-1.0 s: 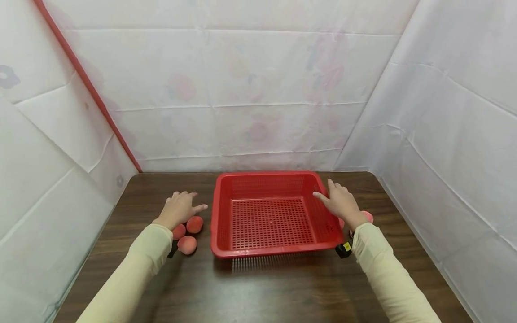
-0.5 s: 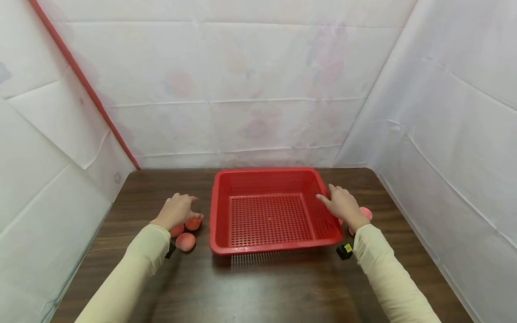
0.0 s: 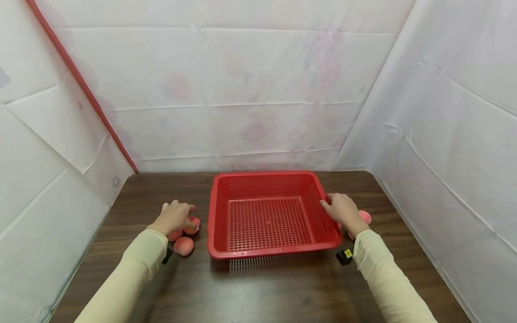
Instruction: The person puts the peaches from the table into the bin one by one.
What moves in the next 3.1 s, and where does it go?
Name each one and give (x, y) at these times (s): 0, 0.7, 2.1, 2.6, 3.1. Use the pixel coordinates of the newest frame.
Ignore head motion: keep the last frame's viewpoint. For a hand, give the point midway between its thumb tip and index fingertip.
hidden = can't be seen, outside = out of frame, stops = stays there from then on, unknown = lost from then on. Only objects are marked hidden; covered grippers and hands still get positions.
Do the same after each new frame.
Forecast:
orange-pink peach: (192, 226) (192, 225) (198, 206) (198, 193) (204, 177)
left hand: (189, 220) (187, 224) (191, 205) (192, 192) (199, 177)

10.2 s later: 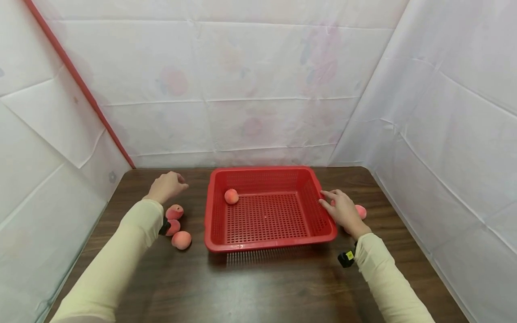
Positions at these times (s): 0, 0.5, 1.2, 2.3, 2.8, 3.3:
pink peach: (174, 213) (174, 213) (174, 212) (173, 204) (181, 191) (192, 178)
left hand: (177, 185) (171, 196) (168, 210) (169, 203) (176, 187) (187, 174)

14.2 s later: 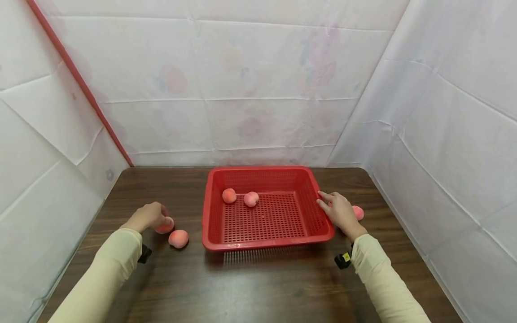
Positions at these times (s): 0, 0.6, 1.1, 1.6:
pink peach: (165, 225) (166, 212) (172, 198) (182, 178)
left hand: (160, 221) (161, 209) (167, 195) (176, 176)

